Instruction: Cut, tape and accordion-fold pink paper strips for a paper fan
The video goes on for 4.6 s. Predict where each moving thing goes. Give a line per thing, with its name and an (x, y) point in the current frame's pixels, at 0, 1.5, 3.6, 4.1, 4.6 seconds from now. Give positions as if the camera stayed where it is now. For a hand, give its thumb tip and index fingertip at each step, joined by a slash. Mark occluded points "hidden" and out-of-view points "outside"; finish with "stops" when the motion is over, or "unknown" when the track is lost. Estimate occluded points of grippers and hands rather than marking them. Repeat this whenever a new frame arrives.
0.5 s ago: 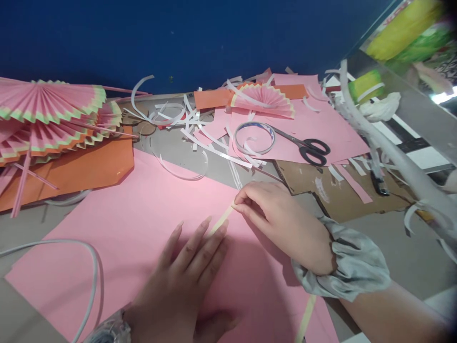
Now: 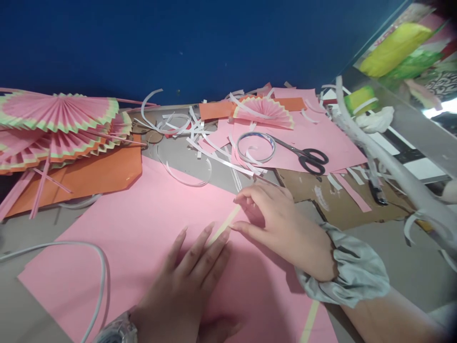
black-handled scissors: (297, 152) (297, 152) hidden (237, 243) (234, 242)
pink paper sheet with yellow edges: (253, 288) (253, 288) (231, 288) (232, 303) (234, 305)
left hand: (236, 318)/(233, 248) (219, 287)/(226, 236) (201, 238)/(207, 251) (198, 247)/(199, 263) (204, 244)/(221, 246)
right hand: (237, 218)/(240, 202) (242, 221)/(238, 193) unknown

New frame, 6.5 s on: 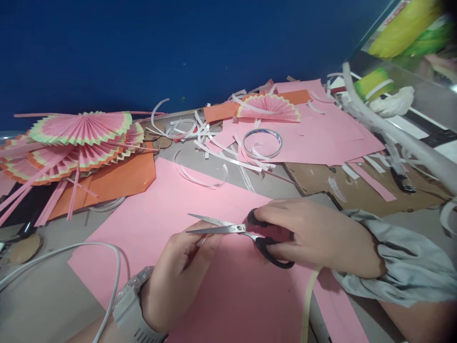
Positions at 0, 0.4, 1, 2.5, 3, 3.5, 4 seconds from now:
black-handled scissors: (246, 231) (245, 229) (244, 234) (240, 239) (239, 238) stops
pink paper sheet with yellow edges: (248, 293) (247, 291) (248, 298) (243, 305) (244, 303) stops
left hand: (218, 234)/(234, 232) (217, 233)/(224, 247) (220, 232)/(228, 247) (224, 234)/(245, 228) (221, 236)/(240, 232) (221, 235)/(235, 246) (218, 236)/(230, 254)
right hand: (268, 239)/(266, 235) (264, 238)/(264, 234) (271, 244)/(278, 241) (269, 254)/(268, 245) (267, 246)/(277, 243) stops

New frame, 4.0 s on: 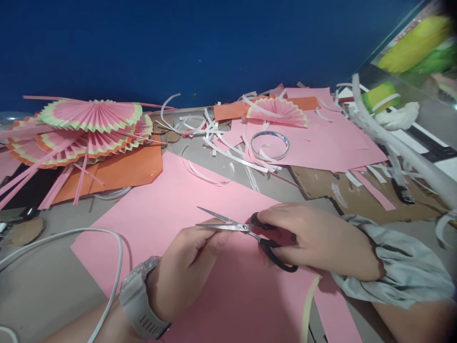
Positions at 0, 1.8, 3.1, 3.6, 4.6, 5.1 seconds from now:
black-handled scissors: (249, 230) (324, 133) stops
pink paper sheet with yellow edges: (247, 293) (226, 312) (235, 243) (226, 242) (239, 237) (244, 228)
left hand: (225, 231)/(235, 248) (185, 212)/(217, 201) (229, 248)/(236, 225) (189, 212)/(217, 201) (263, 295)/(250, 281) unknown
right hand: (269, 243)/(278, 242) (349, 161)/(340, 148) (320, 253)/(320, 215) (271, 271)/(258, 228) (266, 199)/(250, 190) (259, 206)/(258, 194)

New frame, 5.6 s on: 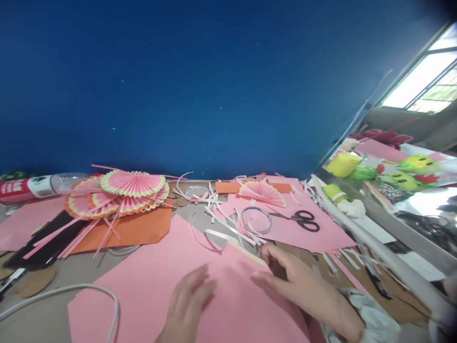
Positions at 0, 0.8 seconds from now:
pink paper sheet with yellow edges: (239, 300) (236, 273)
left hand: (226, 336)/(215, 284) (197, 276)/(197, 253)
right hand: (257, 270)/(270, 271) (265, 260)/(260, 229)

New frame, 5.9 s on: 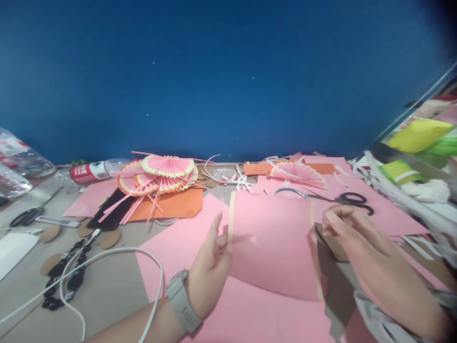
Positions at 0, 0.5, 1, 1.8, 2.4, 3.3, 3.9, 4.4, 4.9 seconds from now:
pink paper sheet with yellow edges: (273, 243) (285, 256) (275, 241) (274, 244) (281, 265) (289, 307) (299, 288) stops
left hand: (234, 245)/(220, 213) (238, 245)/(219, 219) (230, 241)/(220, 219) (241, 252)/(237, 234) (232, 250)/(233, 253) (251, 263)/(254, 265) (235, 241)/(240, 256) (244, 251)/(242, 263) (236, 242)/(242, 265)

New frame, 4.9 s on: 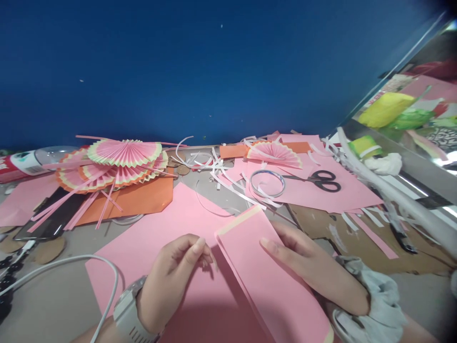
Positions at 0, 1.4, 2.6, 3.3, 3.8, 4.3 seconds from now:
pink paper sheet with yellow edges: (270, 278) (257, 306) (254, 306) (248, 311) stops
left hand: (203, 238)/(210, 261) (228, 270)/(216, 276) (222, 259)/(218, 281) (221, 256)/(214, 277) (217, 256)/(209, 278) (220, 254)/(214, 273)
right hand: (260, 239)/(244, 227) (251, 246)/(266, 262) (247, 251)/(263, 268) (245, 257)/(265, 274) (246, 262)/(267, 279) (245, 257)/(266, 273)

